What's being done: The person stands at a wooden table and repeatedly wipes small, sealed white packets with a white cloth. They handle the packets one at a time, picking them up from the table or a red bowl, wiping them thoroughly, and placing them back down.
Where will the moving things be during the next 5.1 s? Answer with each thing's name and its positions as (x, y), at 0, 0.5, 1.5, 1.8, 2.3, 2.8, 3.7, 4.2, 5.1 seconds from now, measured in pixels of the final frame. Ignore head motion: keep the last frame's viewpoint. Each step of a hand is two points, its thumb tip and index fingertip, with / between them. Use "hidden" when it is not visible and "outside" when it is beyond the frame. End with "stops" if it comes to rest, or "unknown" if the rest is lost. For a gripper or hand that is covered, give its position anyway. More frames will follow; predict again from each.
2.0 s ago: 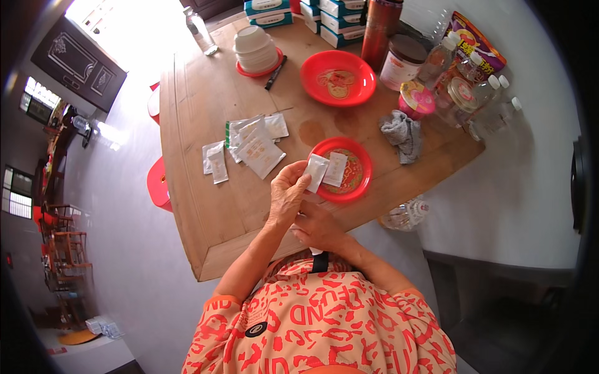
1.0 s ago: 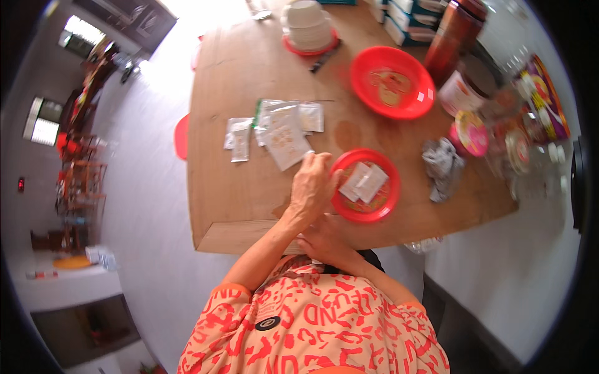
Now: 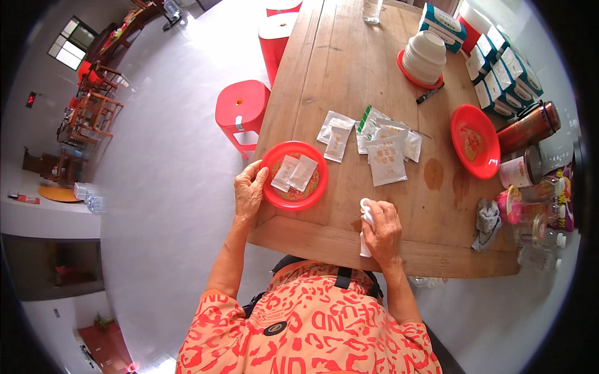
white cloth: (366, 223) (366, 209) (370, 217) (353, 220) (350, 226) (352, 204) (348, 219) (352, 210) (361, 200)
narrow white packet: (337, 142) (337, 142) (349, 208) (343, 215) (346, 206) (345, 209) (344, 203) (346, 208) (349, 205)
left hand: (267, 168)/(267, 162) (336, 153)/(319, 143) (350, 214)/(347, 212) (341, 221)/(339, 217) (339, 217)/(338, 215) (338, 213)/(340, 212) stops
right hand: (365, 221)/(368, 203) (366, 209)/(369, 190) (370, 217)/(371, 203) (350, 217)/(346, 206) (350, 227)/(344, 219) (350, 191)/(350, 184) (346, 213)/(343, 204) (350, 200)/(349, 192) (358, 189)/(356, 179)

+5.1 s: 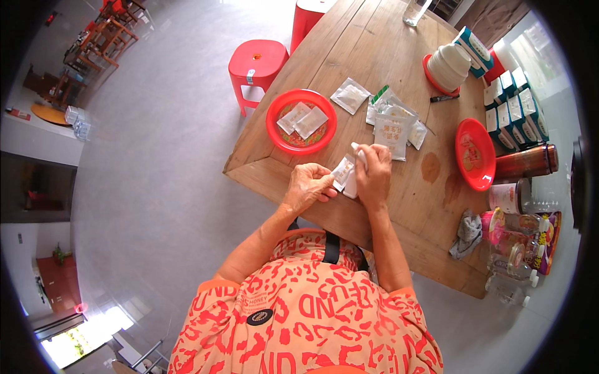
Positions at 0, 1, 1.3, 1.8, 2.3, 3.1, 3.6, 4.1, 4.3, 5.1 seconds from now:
white cloth: (357, 168) (340, 197) (361, 188) (348, 197) (345, 199) (364, 212) (357, 188) (358, 175) (346, 200) (372, 190)
narrow white packet: (343, 172) (336, 189) (344, 186) (339, 188) (337, 189) (344, 189) (344, 193) (343, 192) (341, 192) (335, 194)
left hand: (333, 174)/(332, 176) (332, 209)/(336, 205) (332, 207)/(336, 203) (333, 209)/(337, 205) (333, 206)/(337, 204) (341, 212)/(344, 201) (337, 215)/(342, 207) (342, 225)/(343, 207) (341, 235)/(343, 212) (325, 190)/(327, 192)
right hand: (356, 157)/(358, 147) (341, 194)/(341, 184) (360, 183)/(361, 172) (348, 186)/(350, 178) (342, 190)/(343, 181) (361, 208)/(362, 195) (356, 182)/(355, 172) (357, 169)/(357, 160) (344, 200)/(340, 192) (368, 185)/(375, 172)

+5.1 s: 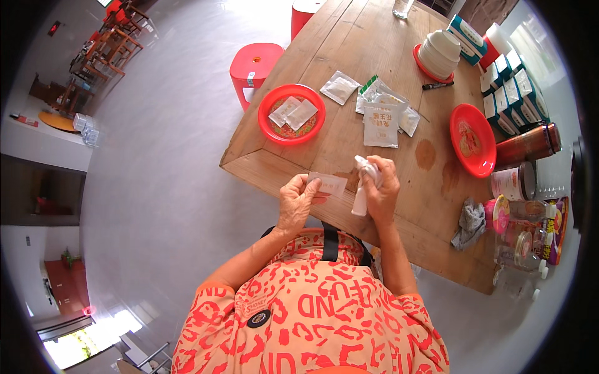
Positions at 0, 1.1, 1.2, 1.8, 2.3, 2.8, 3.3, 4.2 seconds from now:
white cloth: (365, 180) (330, 191) (339, 192) (334, 189) (339, 194) (326, 184) (330, 187) (331, 188)
narrow white packet: (328, 184) (322, 182) (328, 182) (325, 182) (331, 177) (319, 174) (332, 172) (330, 173)
left hand: (317, 180)/(320, 182) (318, 178)/(330, 178) (320, 179)/(332, 178) (317, 178)/(331, 177) (314, 175)/(328, 174) stops
right hand: (361, 175)/(366, 161) (330, 188)/(331, 174) (338, 186)/(340, 172) (334, 182)/(334, 166) (344, 201)/(338, 182) (328, 191)/(325, 171) (333, 190)/(332, 170) (333, 191)/(332, 172)

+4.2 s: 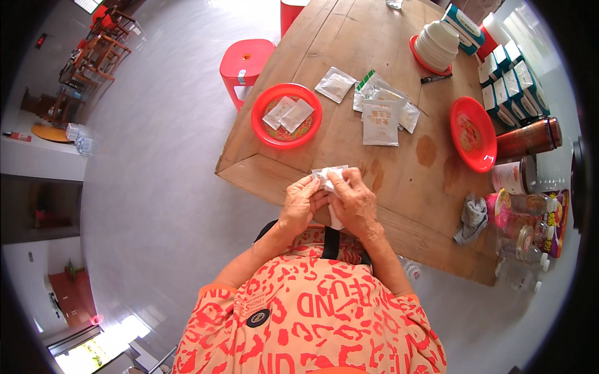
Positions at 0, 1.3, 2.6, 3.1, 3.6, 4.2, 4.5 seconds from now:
white cloth: (330, 190) (326, 186) (357, 187) (363, 184) (363, 183) (361, 188) (360, 189)
narrow white packet: (328, 174) (330, 175) (283, 129) stops
large white packet with orange text: (380, 123) (380, 123) (380, 123) (380, 123) (382, 136) (393, 147) (393, 147)
left hand: (316, 178)/(326, 173) (303, 171)/(323, 172) (273, 125)/(268, 120) (313, 122)/(304, 102) (369, 135)/(366, 113) (371, 132)/(363, 114) (375, 132)/(363, 112)
right hand: (332, 192)/(330, 173) (324, 197)/(318, 183) (359, 187)/(359, 168) (361, 186)/(370, 167) stops

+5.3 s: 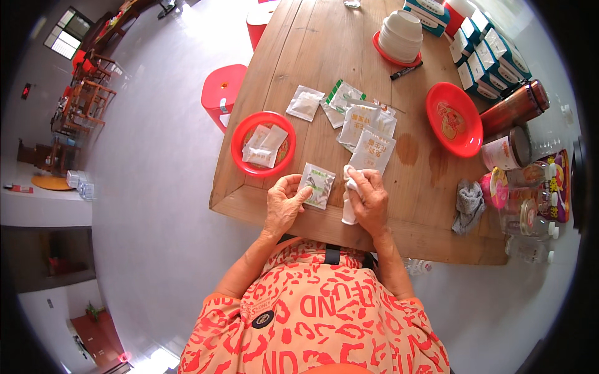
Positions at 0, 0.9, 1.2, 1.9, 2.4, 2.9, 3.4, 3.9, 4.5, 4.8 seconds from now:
white cloth: (350, 192) (319, 198) (316, 185) (323, 194) (310, 201) (332, 204) (319, 199) (340, 196) (343, 199) (336, 195)
left hand: (309, 186)/(304, 178) (307, 186)/(306, 183) (308, 186)/(309, 185) (305, 183)/(307, 185) (300, 180)/(306, 184) (307, 188)/(302, 176) (315, 201)/(310, 187) stops
right hand: (349, 190)/(349, 171) (322, 202)/(315, 189) (319, 184)/(315, 172) (325, 192)/(321, 174) (315, 201)/(306, 189) (332, 209)/(322, 202) (324, 195)/(317, 180) (340, 194)/(336, 178) (343, 200)/(343, 180) (340, 198)/(338, 181)

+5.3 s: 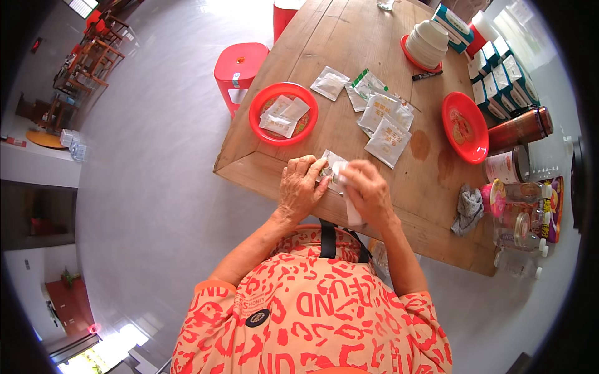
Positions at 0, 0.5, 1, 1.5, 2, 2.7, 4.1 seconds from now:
white cloth: (345, 184) (350, 206) (334, 196) (339, 178) (344, 195) (359, 186) (316, 186)
white packet with green print: (332, 170) (335, 168) (331, 165) (328, 175) (331, 192) (320, 180) (311, 183)
left hand: (327, 179)/(324, 160) (325, 185)/(322, 162) (321, 192)/(318, 171) (327, 200)/(318, 172) (328, 226)/(335, 202) (306, 174)/(305, 171) (305, 172)/(312, 175)
right hand: (346, 185)/(341, 172) (343, 193)/(335, 186) (329, 188)/(323, 179) (341, 175)/(336, 161) (345, 193)/(339, 183) (363, 182)/(360, 168) (320, 183)/(313, 171)

